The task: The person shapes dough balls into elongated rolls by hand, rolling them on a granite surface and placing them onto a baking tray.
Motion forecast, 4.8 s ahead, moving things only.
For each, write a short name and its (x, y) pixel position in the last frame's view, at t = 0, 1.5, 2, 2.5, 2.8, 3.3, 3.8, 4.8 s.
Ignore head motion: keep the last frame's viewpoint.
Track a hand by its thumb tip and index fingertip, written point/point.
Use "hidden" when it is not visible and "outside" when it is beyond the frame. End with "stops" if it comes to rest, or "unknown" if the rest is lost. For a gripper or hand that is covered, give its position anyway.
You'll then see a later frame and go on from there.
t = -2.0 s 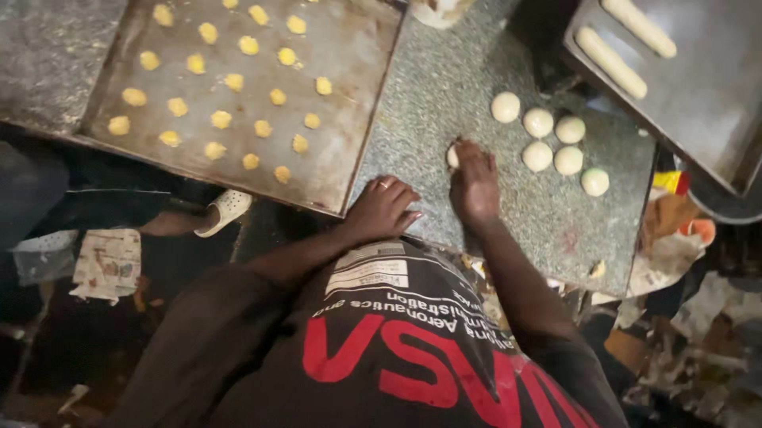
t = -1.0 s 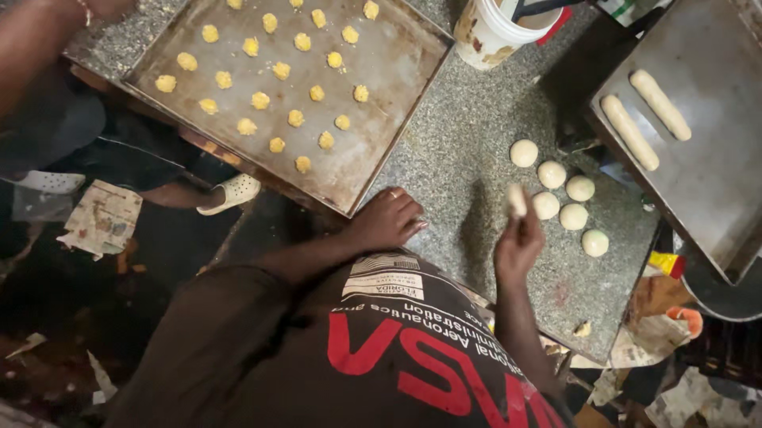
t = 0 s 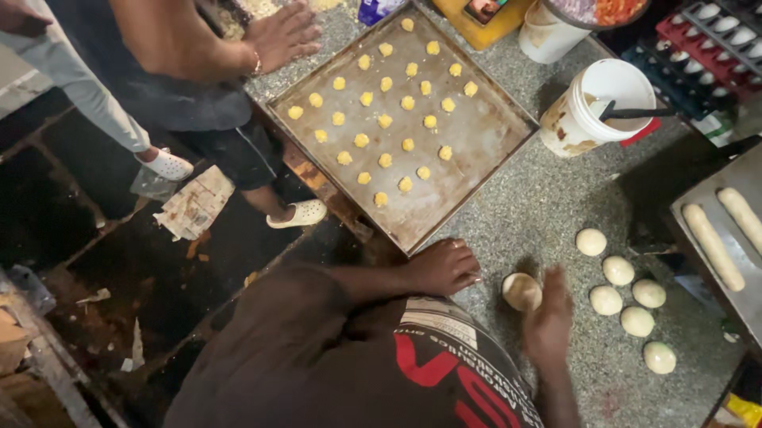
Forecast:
pale dough piece: (522, 291) (517, 297) (516, 292) (518, 276) (517, 280) (520, 279) (513, 278) (514, 274)
left hand: (478, 283)/(472, 271) (517, 278)/(519, 273) (504, 287)/(514, 282) (505, 274)/(520, 259) (498, 305)/(517, 270) (495, 302)/(514, 270) (481, 298)/(504, 268) (486, 307)/(506, 277)
right hand: (511, 294)/(534, 273) (520, 307)/(543, 298) (516, 304)/(530, 294) (545, 296)/(552, 285) (487, 300)/(522, 278) (493, 299)/(525, 269) (492, 295)/(516, 267) (485, 307)/(517, 283)

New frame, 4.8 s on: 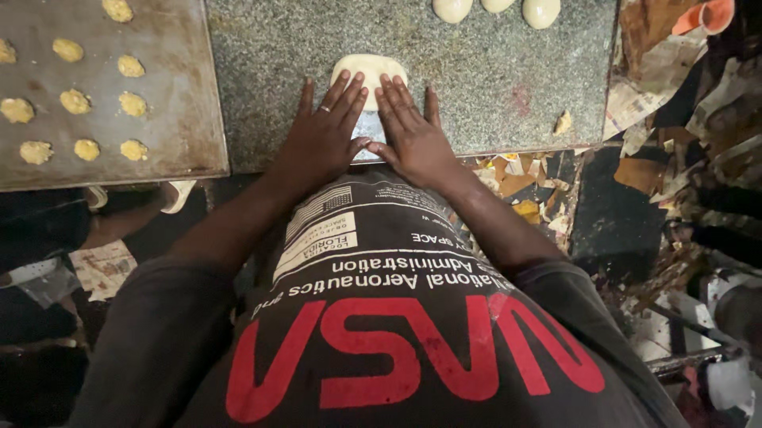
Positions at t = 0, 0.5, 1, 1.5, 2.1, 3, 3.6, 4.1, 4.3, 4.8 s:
left hand: (369, 143)/(363, 91) (374, 152)/(364, 96) (375, 95)/(370, 50) (375, 108)/(366, 55) (370, 141)/(370, 96) (362, 83)/(368, 61) (373, 115)/(369, 85) (373, 110)/(371, 98) (367, 121)/(366, 99) (379, 138)/(368, 96)
right hand: (369, 143)/(381, 86) (368, 153)/(380, 97) (382, 91)/(387, 51) (370, 119)/(387, 64) (389, 129)/(389, 88) (398, 78)/(393, 64) (389, 103)/(378, 84) (392, 104)/(381, 85) (394, 110)/(386, 89) (391, 118)/(382, 88)

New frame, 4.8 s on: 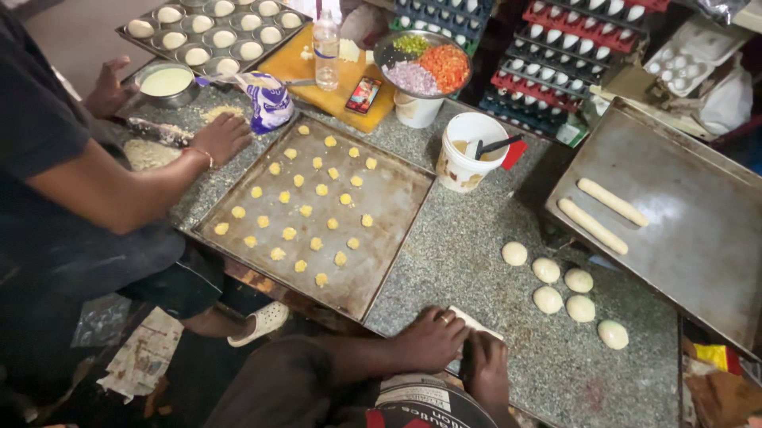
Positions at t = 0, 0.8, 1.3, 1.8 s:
right hand: (469, 352)/(472, 329) (459, 345)/(462, 326) (463, 356)/(470, 330) (452, 369)/(465, 337)

